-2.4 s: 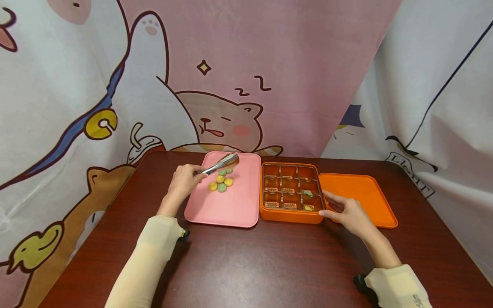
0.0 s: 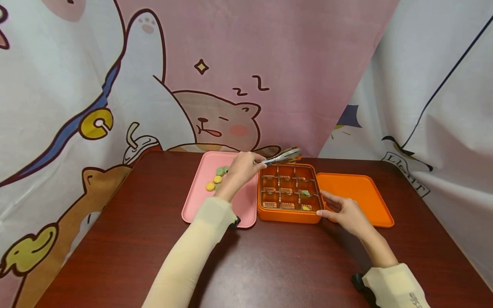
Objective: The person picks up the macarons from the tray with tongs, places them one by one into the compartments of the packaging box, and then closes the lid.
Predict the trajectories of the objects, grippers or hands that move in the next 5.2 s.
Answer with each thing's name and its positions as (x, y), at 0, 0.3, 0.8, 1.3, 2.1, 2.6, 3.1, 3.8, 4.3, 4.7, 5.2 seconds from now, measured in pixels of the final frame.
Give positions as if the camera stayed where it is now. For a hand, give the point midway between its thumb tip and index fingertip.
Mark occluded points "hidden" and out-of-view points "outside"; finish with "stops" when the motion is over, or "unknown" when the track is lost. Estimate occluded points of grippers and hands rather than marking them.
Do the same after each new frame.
metal tongs: (280, 157) (287, 160) (291, 165) (292, 167) (289, 165) (283, 164) (272, 164) (236, 164) (215, 173) (199, 181) (191, 188)
yellow macaron: (293, 151) (299, 154) (304, 161) (302, 179) stops
left hand: (272, 163) (276, 165) (281, 170) (284, 172) (281, 170) (275, 169) (264, 172) (231, 173) (208, 182) (194, 190) (185, 196)

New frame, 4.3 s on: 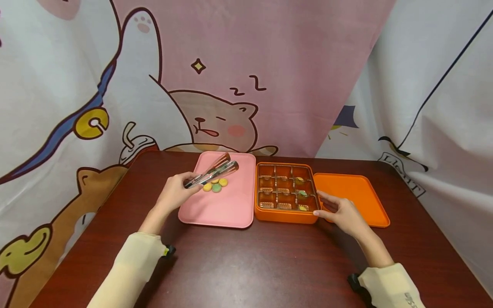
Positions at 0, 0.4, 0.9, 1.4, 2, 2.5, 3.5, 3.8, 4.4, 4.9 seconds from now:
metal tongs: (212, 173) (196, 181) (188, 188) (188, 191) (188, 190) (192, 187) (207, 185) (214, 184) (229, 183) (243, 183)
yellow macaron: (207, 187) (207, 187) (207, 187) (207, 187) (205, 184) (208, 181) (224, 179) (232, 177) (248, 177) (261, 177)
left hand: (205, 182) (191, 190) (182, 196) (182, 199) (181, 197) (183, 195) (198, 192) (205, 190) (221, 189) (233, 188)

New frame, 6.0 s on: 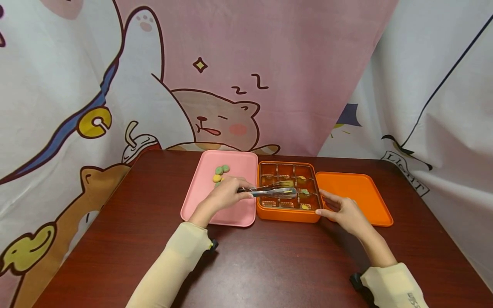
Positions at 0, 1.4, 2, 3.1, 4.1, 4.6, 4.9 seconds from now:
metal tongs: (271, 190) (264, 184) (248, 173) (208, 180) (200, 191) (204, 190) (205, 189)
yellow macaron: (288, 186) (287, 205) stops
left hand: (260, 194) (254, 191) (240, 180) (202, 186) (193, 195) stops

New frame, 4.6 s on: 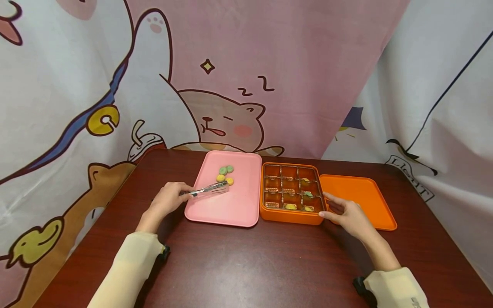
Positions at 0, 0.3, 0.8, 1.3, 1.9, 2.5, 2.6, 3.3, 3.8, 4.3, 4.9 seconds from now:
metal tongs: (208, 189) (210, 188) (214, 186) (220, 183) (232, 179) (249, 176) (253, 176) (271, 178) (276, 181) (275, 181) (268, 177)
green macaron: (223, 186) (223, 184) (228, 181) (236, 178) (247, 175) (266, 172) (269, 173) (287, 176) (293, 179) (291, 193) (291, 193)
left hand: (197, 194) (198, 193) (202, 192) (210, 188) (221, 183) (240, 181) (242, 181) (260, 182) (265, 184) (267, 184) (261, 183)

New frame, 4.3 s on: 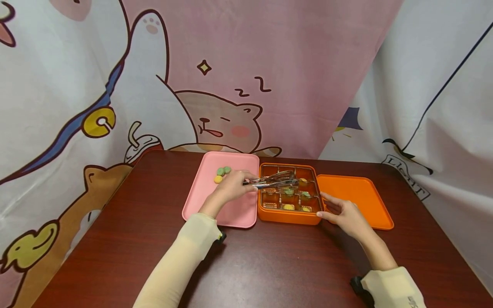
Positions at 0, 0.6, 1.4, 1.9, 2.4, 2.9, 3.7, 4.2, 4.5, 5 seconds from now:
metal tongs: (273, 181) (265, 178) (247, 172) (230, 171) (221, 176) (217, 182) (216, 185) (217, 181) (219, 178) (229, 171)
yellow macaron: (227, 182) (227, 182) (227, 182) (227, 182) (227, 182) (227, 182) (227, 182) (228, 177) (230, 173) (241, 167)
left hand: (264, 184) (258, 183) (240, 178) (225, 178) (215, 182) (211, 186) (209, 188) (210, 186) (212, 183) (223, 176)

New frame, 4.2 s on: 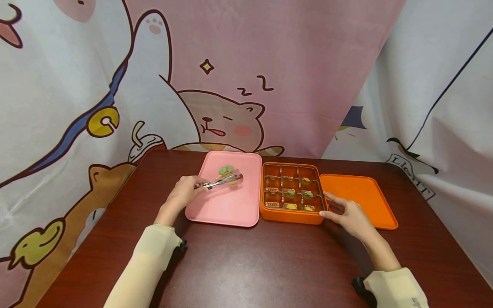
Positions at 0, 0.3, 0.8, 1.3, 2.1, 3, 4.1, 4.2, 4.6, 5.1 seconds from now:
metal tongs: (220, 181) (222, 177) (232, 170) (250, 166) (274, 165) (267, 163) (215, 172) (212, 173) (206, 179) (205, 181)
yellow macaron: (230, 176) (233, 173) (243, 167) (262, 162) (286, 161) (288, 179) stops
left hand: (212, 186) (215, 182) (225, 176) (243, 170) (267, 169) (260, 168) (209, 178) (206, 180) (199, 186) (198, 185)

